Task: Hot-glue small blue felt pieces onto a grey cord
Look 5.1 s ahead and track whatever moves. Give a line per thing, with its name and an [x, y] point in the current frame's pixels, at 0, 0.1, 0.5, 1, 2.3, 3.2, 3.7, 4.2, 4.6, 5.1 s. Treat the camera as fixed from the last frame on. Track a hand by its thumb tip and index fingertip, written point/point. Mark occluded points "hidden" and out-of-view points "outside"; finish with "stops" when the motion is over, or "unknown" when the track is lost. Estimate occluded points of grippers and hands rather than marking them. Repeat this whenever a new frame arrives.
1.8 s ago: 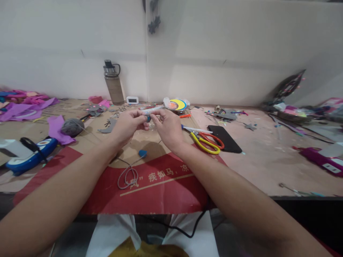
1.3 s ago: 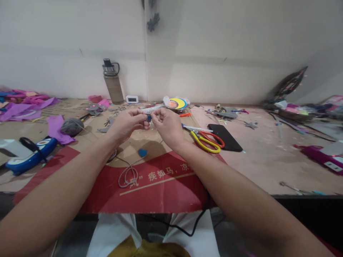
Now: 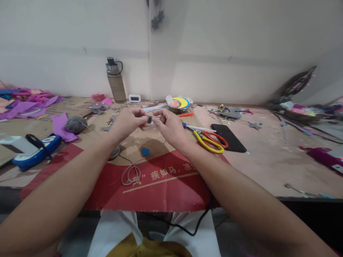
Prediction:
small blue felt piece: [150, 120] [150, 120] [153, 122] [150, 119] [150, 122] [149, 114] [145, 110] [151, 113] [156, 117] [154, 119]
left hand: [150, 119]/[149, 121] [151, 119]/[150, 121] [154, 121]/[154, 120] [152, 118]/[151, 120] [150, 122]/[150, 123] [148, 114]/[148, 113] [145, 111]/[143, 111] [149, 113]/[149, 114] [157, 118]/[154, 118] [155, 118]/[152, 120]
right hand: [153, 118]/[153, 117] [153, 119]/[153, 119] [156, 119]/[156, 123] [155, 120]/[153, 124] [159, 118]/[159, 119] [156, 116]/[158, 119] [153, 120]/[153, 128] [153, 114]/[155, 111] [158, 114]/[159, 119] [157, 117]/[158, 116]

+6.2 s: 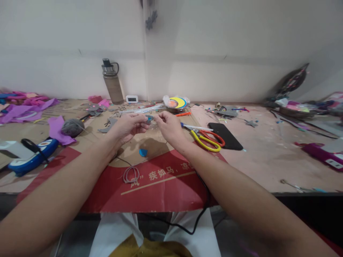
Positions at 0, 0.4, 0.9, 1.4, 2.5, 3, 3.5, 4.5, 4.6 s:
small blue felt piece: [150, 118] [141, 115] [143, 115] [141, 114] [137, 111] [137, 111] [137, 110] stops
blue hot glue gun: [182, 125] [182, 125] [170, 124] [173, 123] [163, 104] [164, 104] stops
left hand: [147, 118]/[148, 118] [140, 115]/[140, 116] [144, 114]/[141, 114] [141, 113]/[139, 114] [139, 110]/[137, 112] [139, 110]/[138, 111] [139, 110]/[138, 111] [134, 110]/[133, 110] [134, 110]/[133, 110]
right hand: [154, 115]/[156, 122] [152, 124]/[152, 129] [170, 120]/[170, 127] [172, 129]/[174, 130] [164, 118]/[161, 111] [164, 119]/[161, 110] [163, 119]/[160, 113] stops

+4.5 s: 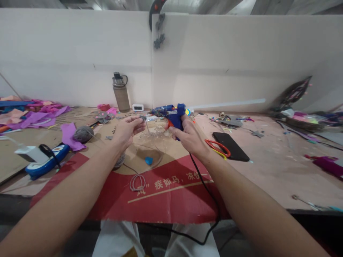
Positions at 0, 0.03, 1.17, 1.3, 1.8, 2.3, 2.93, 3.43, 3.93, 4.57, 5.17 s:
blue hot glue gun: [174, 114] [174, 115] [171, 119] [169, 119] [163, 121] [164, 120] [164, 120] [164, 121] [163, 121] [169, 120] [173, 119]
right hand: [170, 127]/[169, 122] [170, 126]/[170, 122] [163, 128]/[165, 123] [162, 129]/[163, 123] [159, 131]/[158, 126] [159, 131]/[159, 121] [160, 131]/[160, 120] [160, 131]/[158, 123] [159, 131]/[157, 128] unknown

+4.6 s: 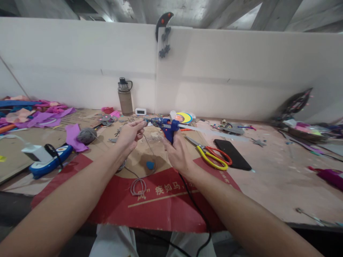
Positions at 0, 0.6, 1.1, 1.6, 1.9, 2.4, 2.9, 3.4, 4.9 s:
small blue felt piece: [147, 122] [143, 121] [149, 122] [155, 128] [156, 127] [159, 128] [159, 129] [160, 129] [163, 135]
blue hot glue gun: [172, 125] [177, 124] [176, 135] [181, 132] stops
left hand: [149, 122]/[146, 123] [146, 121]/[142, 122] [149, 123]/[148, 123] [156, 128]/[154, 127] [157, 129]/[154, 126] [158, 127]/[157, 126] [159, 127]/[157, 128] [162, 130]/[160, 130] [162, 134]/[162, 134]

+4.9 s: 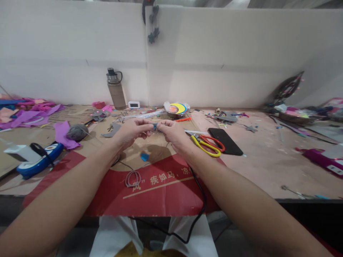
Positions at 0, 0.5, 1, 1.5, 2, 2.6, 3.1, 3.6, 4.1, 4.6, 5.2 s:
small blue felt piece: [155, 127] [155, 125] [152, 132] [153, 133] [153, 136] [153, 136] [148, 126] [139, 116] [123, 104] [132, 109] [136, 112]
blue hot glue gun: [184, 133] [184, 133] [184, 133] [184, 133] [184, 133] [184, 133] [184, 133] [184, 133] [170, 131] [167, 107] [159, 113]
left hand: [154, 126]/[153, 126] [149, 118]/[150, 126] [147, 123]/[148, 124] [152, 124]/[155, 129] [152, 135]/[151, 136] [150, 136]/[151, 137] [147, 126]/[146, 127] [139, 115]/[138, 115] [124, 103]/[122, 105] [131, 111]/[129, 112] [136, 112]/[134, 115]
right hand: [156, 125]/[158, 128] [158, 124]/[162, 128] [155, 131]/[156, 133] [156, 131]/[156, 134] [155, 134]/[155, 136] [154, 135]/[154, 136] [154, 128]/[154, 133] [146, 140]/[144, 145] [170, 137]/[174, 137] [163, 119]/[162, 116] [156, 124]/[155, 125]

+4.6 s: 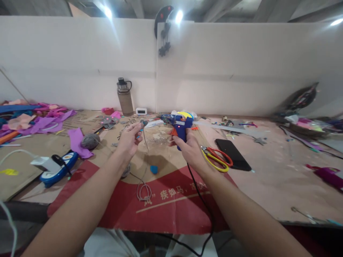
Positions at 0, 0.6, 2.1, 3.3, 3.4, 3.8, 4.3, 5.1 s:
small blue felt piece: [144, 123] [148, 126] [148, 125] [159, 134] stops
blue hot glue gun: [180, 126] [173, 131] [174, 130] hidden hidden [189, 145] stops
left hand: [144, 125]/[141, 125] [148, 127]/[146, 128] [148, 127]/[145, 127] [159, 134]/[156, 136] [160, 136]/[157, 137] [159, 136]/[154, 137] [157, 135]/[155, 135] [160, 135]/[158, 134]
right hand: [175, 135]/[174, 131] [169, 141]/[167, 140] [169, 141]/[170, 141] [164, 134]/[162, 133] [164, 135]/[162, 135] [175, 129]/[174, 134] [155, 139]/[163, 134] [163, 134]/[163, 136]

